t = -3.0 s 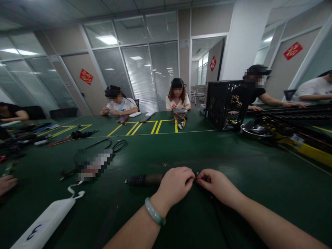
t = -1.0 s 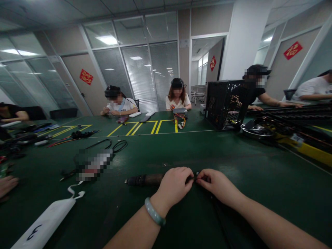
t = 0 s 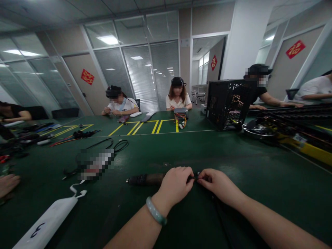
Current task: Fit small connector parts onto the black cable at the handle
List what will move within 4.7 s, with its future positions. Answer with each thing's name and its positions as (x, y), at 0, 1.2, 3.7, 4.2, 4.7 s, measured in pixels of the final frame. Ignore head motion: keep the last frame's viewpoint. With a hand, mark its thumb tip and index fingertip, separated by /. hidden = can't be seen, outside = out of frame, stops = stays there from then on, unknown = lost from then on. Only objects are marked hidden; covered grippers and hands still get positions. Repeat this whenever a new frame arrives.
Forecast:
dark electric screwdriver with black cable: (161, 179) (160, 179) hidden hidden (237, 185)
left hand: (193, 181)/(193, 178) (193, 181)/(192, 179) (195, 189)/(199, 178) (195, 188)/(199, 177) (194, 173)/(195, 161)

